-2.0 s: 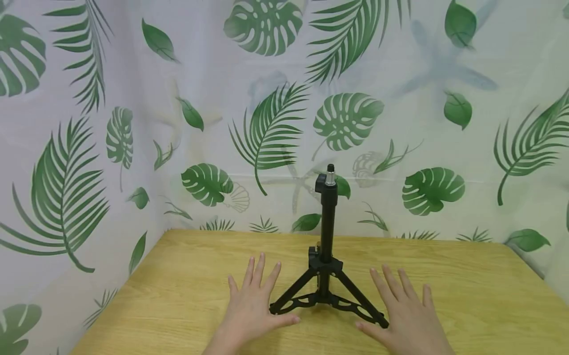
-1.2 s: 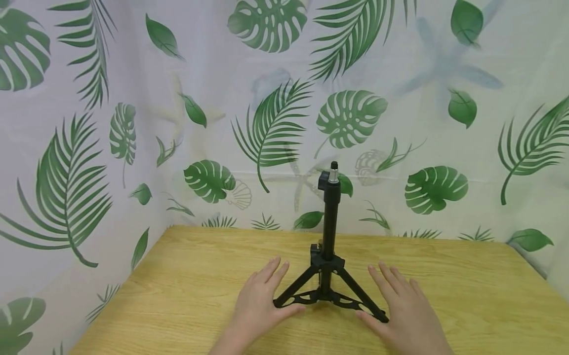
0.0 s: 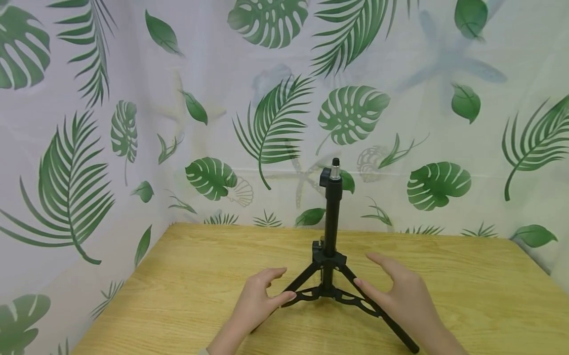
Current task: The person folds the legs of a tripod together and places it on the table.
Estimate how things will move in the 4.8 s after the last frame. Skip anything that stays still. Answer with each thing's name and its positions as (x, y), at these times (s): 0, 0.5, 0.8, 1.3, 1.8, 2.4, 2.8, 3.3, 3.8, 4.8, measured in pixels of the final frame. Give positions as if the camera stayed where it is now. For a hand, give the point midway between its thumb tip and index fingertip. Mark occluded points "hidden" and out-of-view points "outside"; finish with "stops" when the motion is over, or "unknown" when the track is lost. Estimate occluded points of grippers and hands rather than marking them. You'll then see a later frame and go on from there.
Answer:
left hand: (301, 271) (298, 276) (296, 280) (295, 288) (294, 291) (292, 291) stops
right hand: (362, 259) (362, 251) (363, 247) (363, 242) (359, 233) (359, 219) (363, 208) (365, 195) (358, 184) (337, 167)

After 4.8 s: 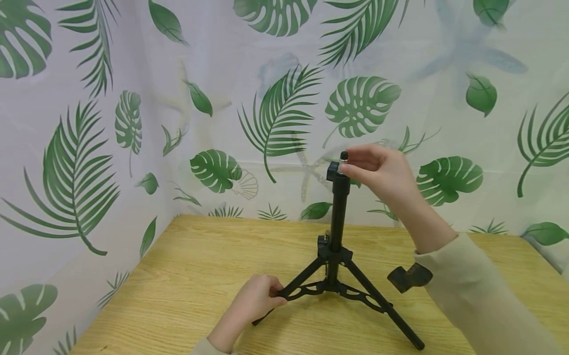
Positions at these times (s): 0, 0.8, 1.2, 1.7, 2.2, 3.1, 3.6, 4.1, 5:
right hand: (345, 161) (343, 164) (343, 169) (345, 172) (346, 175) (346, 184) stops

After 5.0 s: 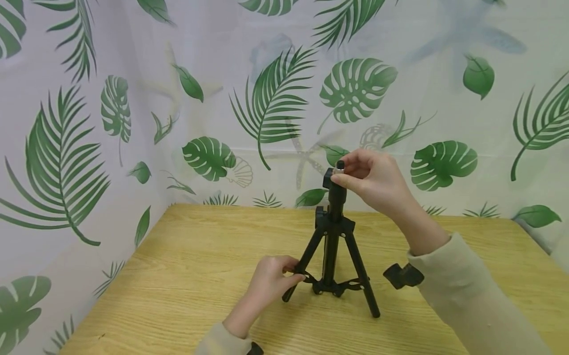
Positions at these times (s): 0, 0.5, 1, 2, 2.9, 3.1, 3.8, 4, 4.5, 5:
left hand: (312, 264) (315, 260) (317, 258) (322, 255) (328, 253) stops
right hand: (339, 175) (340, 174) (340, 173) (339, 173) (339, 173) (338, 170) (361, 196) (360, 210) (362, 225) (359, 231)

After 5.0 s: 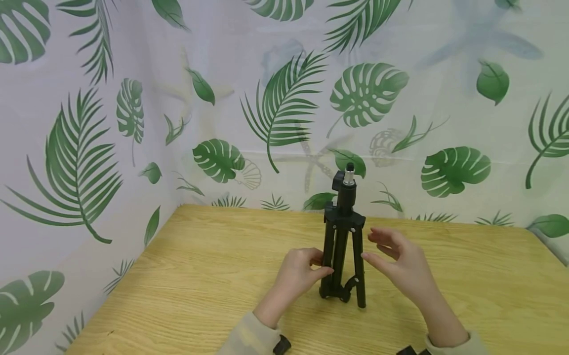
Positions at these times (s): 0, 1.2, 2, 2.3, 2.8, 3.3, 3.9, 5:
right hand: (368, 236) (360, 261) (359, 262) (357, 261) (357, 260) stops

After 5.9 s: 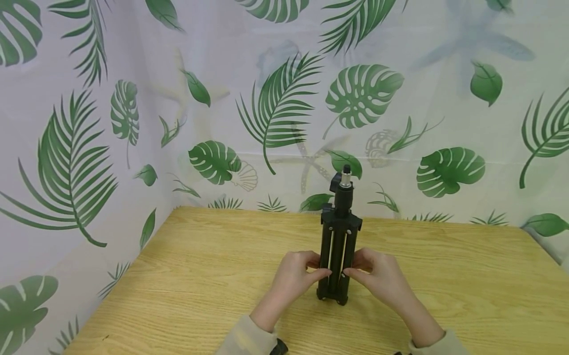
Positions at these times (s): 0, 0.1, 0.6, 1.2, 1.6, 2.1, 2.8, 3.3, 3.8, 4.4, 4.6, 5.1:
left hand: (334, 259) (333, 259) (332, 258) (330, 255) (330, 255) (329, 252) (328, 252) (326, 248) (327, 252) (333, 258) stops
right hand: (349, 258) (349, 259) (351, 260) (359, 249) (359, 247) (356, 245) (354, 250) (356, 252) (358, 257) stops

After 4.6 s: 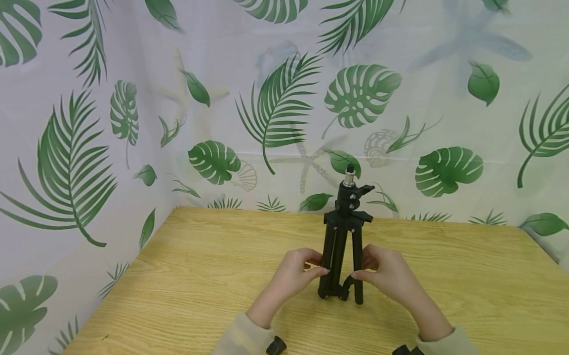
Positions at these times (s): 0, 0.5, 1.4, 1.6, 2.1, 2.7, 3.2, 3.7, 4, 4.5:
left hand: (332, 258) (333, 257) (332, 257) (333, 257) (332, 257) (332, 258) (332, 257) (331, 254) (323, 235) (342, 189)
right hand: (357, 261) (355, 259) (352, 257) (351, 257) (351, 257) (350, 256) (346, 265) (346, 272) (347, 271) (348, 276)

